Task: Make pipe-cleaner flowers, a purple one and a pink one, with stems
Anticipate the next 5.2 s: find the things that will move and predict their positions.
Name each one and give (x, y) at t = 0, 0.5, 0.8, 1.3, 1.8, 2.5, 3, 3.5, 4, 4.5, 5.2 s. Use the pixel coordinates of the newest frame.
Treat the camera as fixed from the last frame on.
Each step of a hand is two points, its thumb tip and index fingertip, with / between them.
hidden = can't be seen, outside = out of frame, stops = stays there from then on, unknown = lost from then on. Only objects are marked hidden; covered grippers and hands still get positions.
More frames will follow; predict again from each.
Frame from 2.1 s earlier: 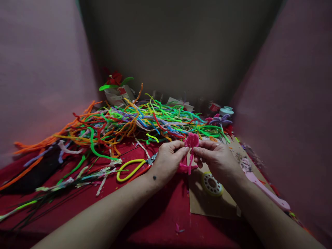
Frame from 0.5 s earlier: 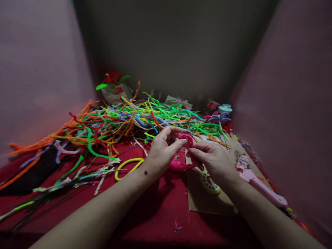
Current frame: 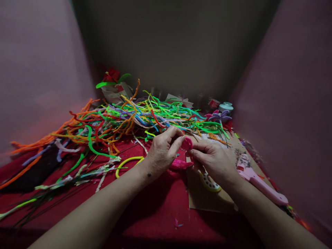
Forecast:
pink pipe-cleaner petal piece: (187, 145) (187, 145) (187, 145) (188, 143) (189, 144) (197, 144) (196, 144) (194, 142) (195, 144) (195, 145) (192, 143)
left hand: (183, 138)/(184, 142) (184, 140)/(184, 144) (183, 140)/(183, 144) (183, 138)/(184, 140) (184, 139)/(185, 143) (183, 148)/(197, 148) (182, 147)/(195, 147) (188, 147)/(193, 141) (189, 147)/(193, 147) (190, 147)/(192, 149) (192, 145)/(188, 137)
right hand: (188, 152)/(188, 160) (188, 149)/(187, 157) (189, 150)/(188, 155) (190, 149)/(189, 156) (192, 149)/(190, 156) (207, 150)/(201, 143) (206, 151)/(198, 143) (205, 146)/(197, 142) (201, 150)/(195, 145) (201, 151)/(194, 144) (203, 147)/(196, 148)

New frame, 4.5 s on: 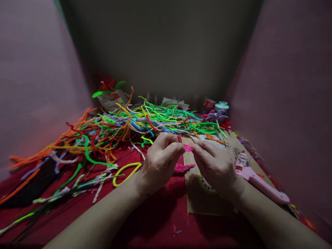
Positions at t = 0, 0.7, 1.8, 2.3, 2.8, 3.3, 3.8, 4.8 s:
left hand: (183, 151)/(185, 153) (185, 149)/(180, 141) (182, 145)/(183, 143) (179, 144)/(180, 147) (180, 145)/(181, 148) (180, 145)/(179, 150) (183, 146)/(185, 148) (185, 148)/(184, 147)
right hand: (196, 154)/(189, 148) (197, 150)/(191, 151) (188, 156)/(187, 163) (185, 158)/(191, 157) (186, 158)/(191, 161) (186, 159)/(191, 163) (186, 157)/(188, 151) (187, 160)/(191, 159)

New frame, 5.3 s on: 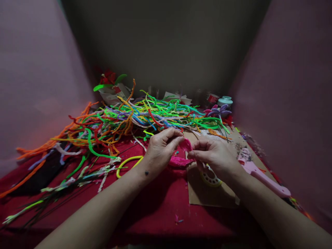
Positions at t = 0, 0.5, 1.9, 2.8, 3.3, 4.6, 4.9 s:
pink pipe-cleaner petal piece: (186, 145) (189, 137) (197, 137) (196, 134) (200, 134) (195, 140) (192, 141)
pink pipe-cleaner petal piece: (179, 162) (179, 162) hidden (200, 135) (203, 134) hidden hidden
left hand: (183, 138)/(185, 140) (187, 143)/(188, 145) (187, 147)/(188, 148) (197, 145)/(194, 150) (197, 145)/(196, 148) (115, 189)/(119, 178) (69, 205)/(54, 183)
right hand: (188, 154)/(191, 154) (190, 147)/(192, 149) (197, 152)/(194, 154) (194, 146)/(195, 145) (193, 147)/(191, 147) (193, 154)/(192, 152) (195, 154)/(192, 153)

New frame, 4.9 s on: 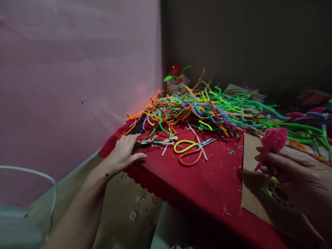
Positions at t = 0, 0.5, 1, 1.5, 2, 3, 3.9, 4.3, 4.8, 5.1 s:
pink pipe-cleaner petal piece: (274, 140) (274, 140) (274, 140) (274, 139) (273, 140) (272, 140) (269, 139) (266, 138) (264, 137) (264, 136)
bunch of wire stems: (148, 142) (152, 143) (153, 135) (199, 132) (199, 136) (200, 136) hidden hidden hidden hidden
left hand: (147, 152)/(141, 136) (148, 144)/(148, 145) (143, 139)/(148, 136) (190, 128)/(188, 130) (188, 123)/(190, 122) (193, 124)/(194, 124) (195, 121)/(194, 124) (223, 130)/(216, 133) (283, 148)/(270, 148) (275, 145)/(268, 147)
right hand: (274, 155)/(269, 153) (266, 155)/(264, 153) (265, 154)/(263, 153) (266, 153)/(263, 152) (265, 154)/(263, 153) (264, 153)/(261, 150) (261, 153)/(258, 150) (260, 151)/(254, 152) (258, 151)/(249, 155) (265, 150)/(249, 150)

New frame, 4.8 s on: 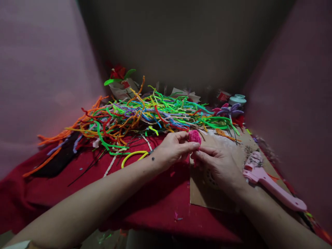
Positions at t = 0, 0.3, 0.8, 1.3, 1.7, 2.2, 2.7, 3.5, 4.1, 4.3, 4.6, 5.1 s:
pink pipe-cleaner petal piece: (195, 138) (194, 137) (193, 140) (195, 144) (193, 143) (189, 142) (191, 142) (194, 141) (194, 144) (196, 148) (198, 154) (198, 155)
left hand: (205, 145)/(199, 146) (201, 144)/(198, 146) (201, 148)/(196, 148) (203, 153)/(198, 145) (201, 149)/(199, 144) (197, 142)/(195, 146) (199, 143)/(197, 147) (195, 142)/(199, 139) (197, 148)/(196, 148) (199, 154)/(197, 151) (202, 165)/(198, 152) (205, 166)/(197, 157)
right hand: (193, 151)/(189, 155) (196, 150)/(187, 152) (192, 154)/(186, 150) (193, 153)/(188, 150) (194, 154)/(188, 147) (192, 155)/(185, 150) (196, 149)/(190, 154) (195, 150)/(189, 150) (194, 158)/(183, 151) (193, 161)/(183, 151) (195, 162)/(184, 155) (195, 165)/(185, 153)

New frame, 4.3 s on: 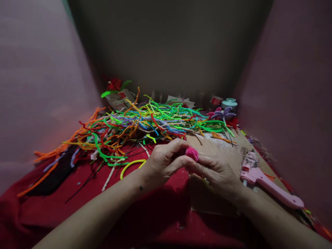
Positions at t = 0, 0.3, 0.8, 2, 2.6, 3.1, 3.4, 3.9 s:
pink pipe-cleaner petal piece: (192, 154) (194, 160) (194, 160) (192, 154) (190, 156) (188, 154) stops
left hand: (195, 159)/(193, 157) (198, 170)/(193, 157) (201, 170)/(192, 162) (196, 164)/(187, 155) (191, 161)/(192, 156) (192, 159)/(188, 153) (190, 159)/(192, 149) (190, 156)/(191, 148)
right hand: (190, 167)/(180, 158) (192, 167)/(181, 161) (192, 171)/(181, 159) (194, 168)/(190, 175) (192, 169)/(189, 173) (187, 169)/(193, 180) (187, 168)/(191, 177) (193, 162)/(191, 168)

